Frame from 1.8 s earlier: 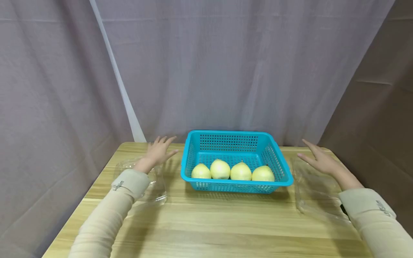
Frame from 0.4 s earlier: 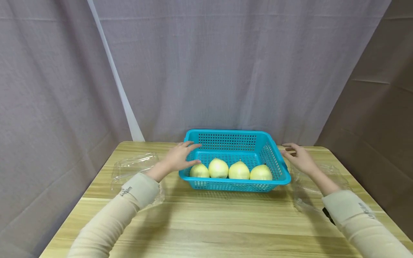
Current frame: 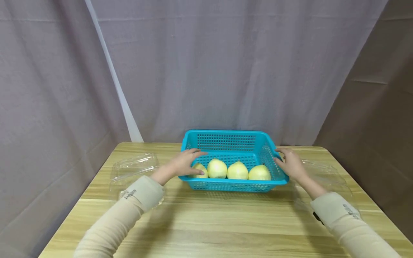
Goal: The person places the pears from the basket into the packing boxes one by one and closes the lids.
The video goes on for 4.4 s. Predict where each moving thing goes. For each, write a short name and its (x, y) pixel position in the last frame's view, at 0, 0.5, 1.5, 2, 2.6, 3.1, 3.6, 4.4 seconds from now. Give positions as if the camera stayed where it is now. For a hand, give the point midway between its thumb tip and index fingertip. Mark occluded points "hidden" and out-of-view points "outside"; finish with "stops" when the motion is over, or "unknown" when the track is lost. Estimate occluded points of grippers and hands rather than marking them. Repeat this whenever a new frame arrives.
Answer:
pale yellow pear: (199, 171) (199, 171) (201, 173) (202, 172) (202, 172) (202, 170) (201, 168) (200, 160)
left hand: (213, 163) (214, 170) (213, 174) (211, 173) (212, 171) (214, 170) (213, 167) (211, 161)

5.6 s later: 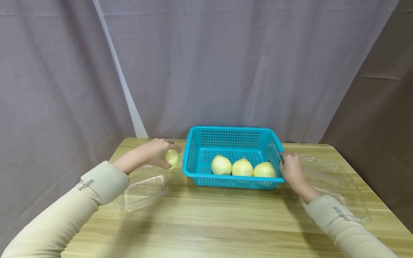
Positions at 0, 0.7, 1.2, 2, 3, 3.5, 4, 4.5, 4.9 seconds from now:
pale yellow pear: (170, 158) (149, 170) (139, 182) (139, 189) (134, 190) stops
left hand: (182, 159) (160, 170) (150, 183) (149, 191) (158, 175) (177, 160) (192, 155) (216, 154) (229, 156)

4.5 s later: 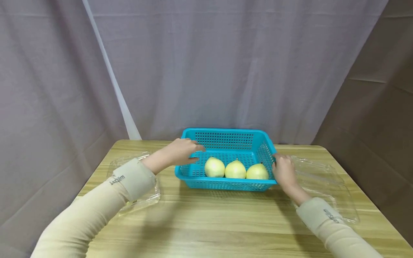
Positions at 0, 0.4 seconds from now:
left hand: (209, 156) (222, 158)

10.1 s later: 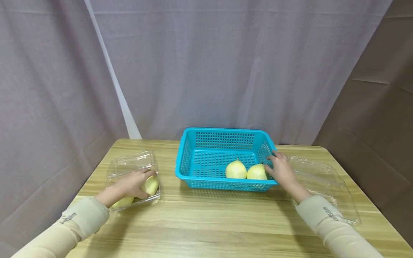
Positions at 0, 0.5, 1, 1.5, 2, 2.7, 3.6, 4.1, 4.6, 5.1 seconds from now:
left hand: (160, 186) (163, 186) (164, 180) (148, 175) (127, 163) (113, 165) (119, 169) (119, 163) (112, 151) (108, 149)
right hand: (273, 161) (273, 161) (274, 158) (270, 157) (247, 151) (203, 153) (198, 161) stops

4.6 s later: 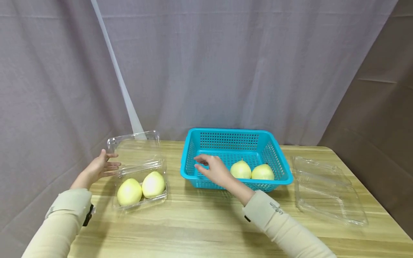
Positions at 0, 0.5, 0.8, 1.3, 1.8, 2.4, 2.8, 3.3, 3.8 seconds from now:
clear plastic clamshell box: (139, 176) (139, 177) (139, 178) (139, 180) (140, 183) (140, 187) stops
left hand: (119, 151) (116, 149) (117, 146) (122, 150) (121, 161) (122, 180) (124, 186) (125, 193) (121, 209)
right hand: (201, 162) (200, 163) (199, 164) (193, 168) (181, 178) (176, 183) (175, 188) (172, 190) (172, 191)

